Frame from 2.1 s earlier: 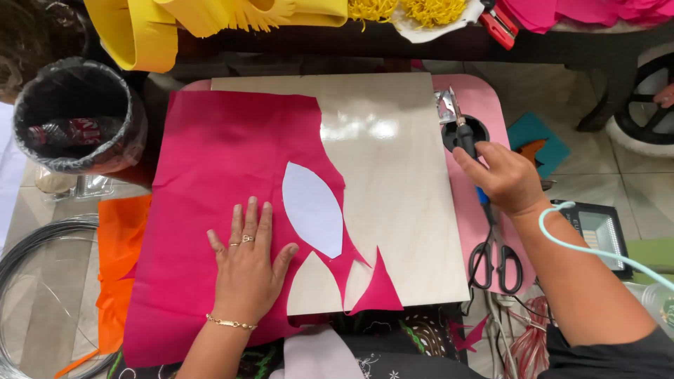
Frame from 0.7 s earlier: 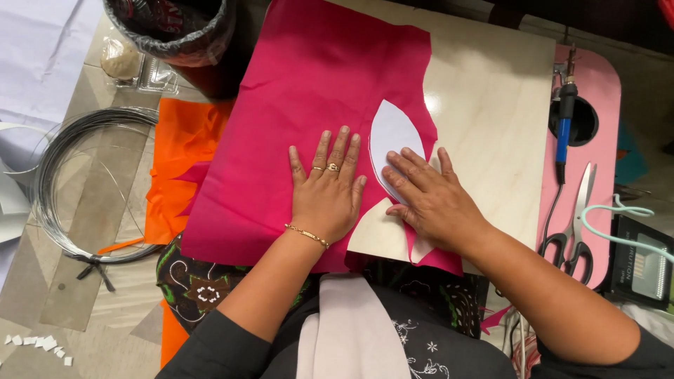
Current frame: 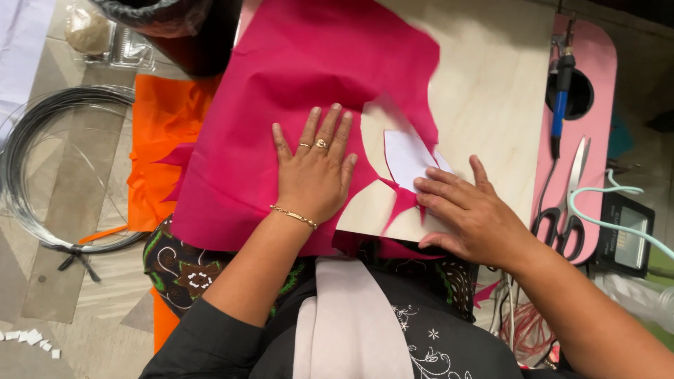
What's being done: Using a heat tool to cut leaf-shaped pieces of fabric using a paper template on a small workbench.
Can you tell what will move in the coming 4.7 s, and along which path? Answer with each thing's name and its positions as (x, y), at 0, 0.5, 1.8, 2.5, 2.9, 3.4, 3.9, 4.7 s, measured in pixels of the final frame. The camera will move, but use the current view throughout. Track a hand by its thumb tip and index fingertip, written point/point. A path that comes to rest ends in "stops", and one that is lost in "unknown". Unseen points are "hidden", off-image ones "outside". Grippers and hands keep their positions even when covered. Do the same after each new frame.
white leaf-shaped paper template: (411, 160) (427, 180) outside outside outside (527, 40) (511, 171) (401, 94)
magenta fabric sheet with cutouts: (295, 116) (321, 106) (315, 101) (315, 101) (315, 101) (313, 115) (313, 133) (299, 155)
left hand: (351, 158)/(348, 115) (383, 152)/(389, 115) (378, 153)/(383, 110) (378, 150)/(392, 101) (383, 147)/(396, 100) (369, 147)/(371, 95) (346, 224)/(342, 184) (378, 173)/(382, 134)
right hand: (417, 244)/(417, 199) (444, 204)/(472, 150) outside outside outside (548, 53)/(569, 30) (524, 200)/(545, 179) (420, 102)/(422, 84)

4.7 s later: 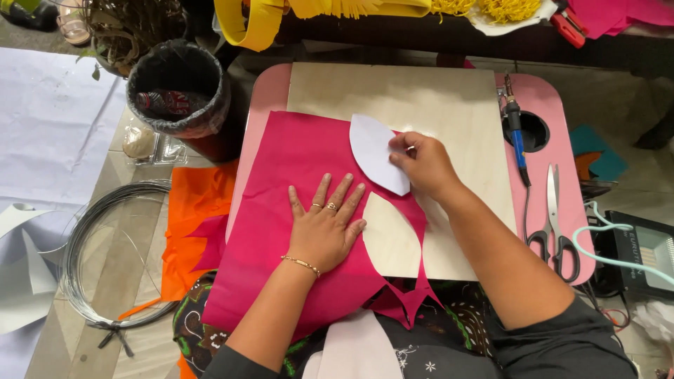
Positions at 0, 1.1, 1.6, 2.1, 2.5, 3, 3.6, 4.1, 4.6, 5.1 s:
blue-handled soldering iron: (515, 126) (515, 126) (515, 126) (515, 126) (515, 126) (515, 126) (512, 128) (526, 118) (481, 130) (420, 105)
left hand: (363, 220)/(362, 188) (371, 171)/(355, 136) (370, 171)/(371, 140) (369, 173)/(372, 141) (369, 172)/(371, 141) (379, 174)/(370, 141) (383, 186)/(369, 146) (382, 185)/(369, 148) (382, 185)/(352, 131) (379, 182)/(353, 135)
right hand: (393, 159)/(392, 145) (420, 180)/(419, 168) (413, 210)/(408, 199) (413, 212)/(409, 196) (401, 198)/(388, 184) (402, 200)/(388, 188) (541, 138)/(512, 120) (535, 132)/(523, 118) (462, 125)/(473, 116) (395, 108)/(403, 105)

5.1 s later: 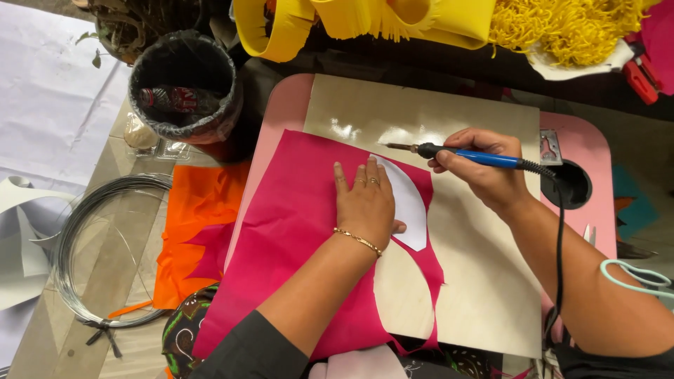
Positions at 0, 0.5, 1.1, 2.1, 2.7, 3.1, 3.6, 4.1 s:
blue-handled soldering iron: (463, 156) (453, 159) (448, 158) (444, 159) (449, 161) (452, 163) (456, 166) (458, 168)
right hand: (435, 156)/(444, 153) (430, 160)/(438, 156) (426, 160)/(434, 155) (422, 159)/(429, 153) (428, 161)/(435, 155) (433, 165)/(439, 159) (438, 168)/(444, 162) (440, 169)/(445, 163)

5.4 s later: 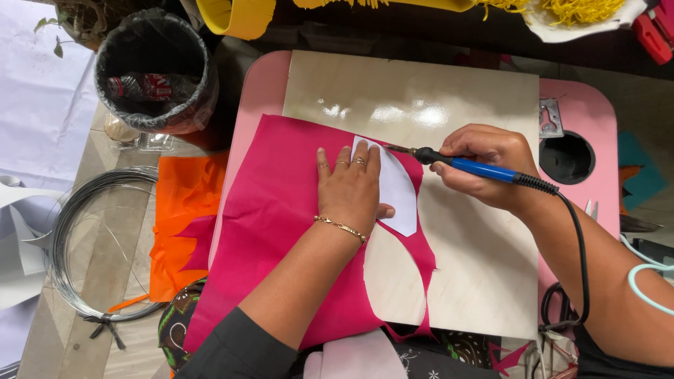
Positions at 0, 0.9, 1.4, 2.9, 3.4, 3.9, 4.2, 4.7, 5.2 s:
blue-handled soldering iron: (457, 163) (460, 180) (461, 188) (462, 212) (465, 220) (466, 226) (464, 229) (466, 235) (467, 242)
left hand: (391, 211)/(373, 148) (390, 211)/(380, 153) (390, 209)/(381, 153) (390, 210)/(388, 159) (388, 210)/(387, 159) (389, 211)/(397, 167) (387, 209)/(396, 169) (387, 211)/(400, 178) (386, 211)/(404, 182)
right hand: (438, 163)/(443, 157) (441, 175)/(448, 171) (443, 183)/(451, 180) (444, 210)/(454, 204) (448, 218)/(458, 214) (449, 223)/(460, 219) (448, 225)/(458, 220) (449, 231)/(460, 226) (451, 238)/(461, 234)

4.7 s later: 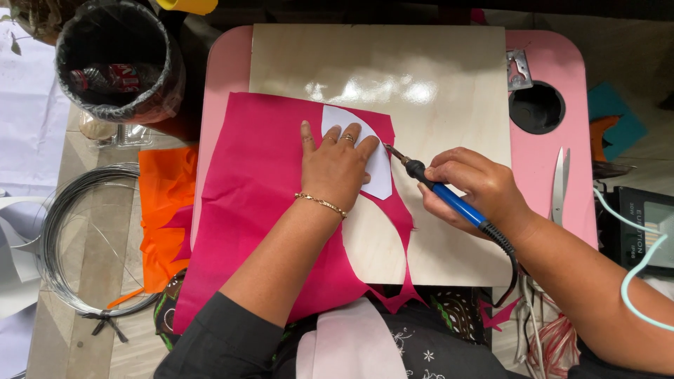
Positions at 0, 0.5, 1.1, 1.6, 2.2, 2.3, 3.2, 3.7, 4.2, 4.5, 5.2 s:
blue-handled soldering iron: (435, 186) (436, 193) (438, 198) (437, 204) (436, 209) (436, 210) (433, 221) (429, 228) (425, 234) (425, 237) (422, 247)
left hand: (362, 176)/(373, 143) (362, 177)/(377, 146) (376, 179)/(380, 149) (378, 183)/(380, 149) (379, 189)/(380, 150) stops
right hand: (418, 185)/(429, 179) (421, 191)/(430, 186) (420, 197)/(431, 189) (422, 200)/(432, 197) (422, 203)/(431, 201) (423, 203)/(432, 202) (421, 213)/(429, 214) (419, 221)/(427, 222) (417, 229)/(425, 229) (416, 232)/(421, 231) (414, 242)/(420, 241)

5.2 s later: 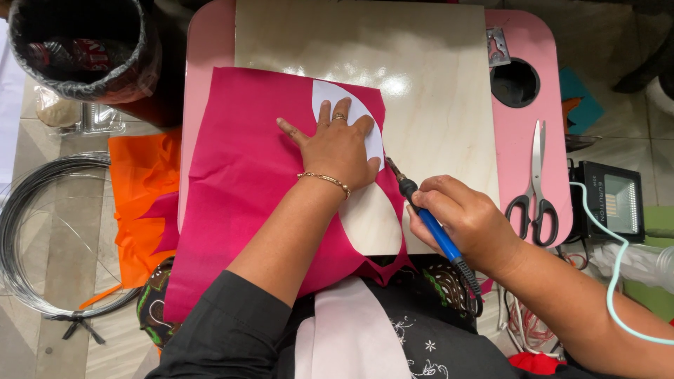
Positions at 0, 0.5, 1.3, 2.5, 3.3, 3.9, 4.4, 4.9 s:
blue-handled soldering iron: (421, 211) (421, 218) (423, 231) (458, 138) (449, 137) (452, 132) (456, 129) (461, 126)
right hand: (414, 206)/(420, 204) (415, 212)/(420, 212) (413, 226)/(422, 225) (448, 143)/(444, 144) (436, 141)/(437, 140) (440, 136)/(440, 136) (445, 133)/(444, 132) (449, 130)/(451, 129)

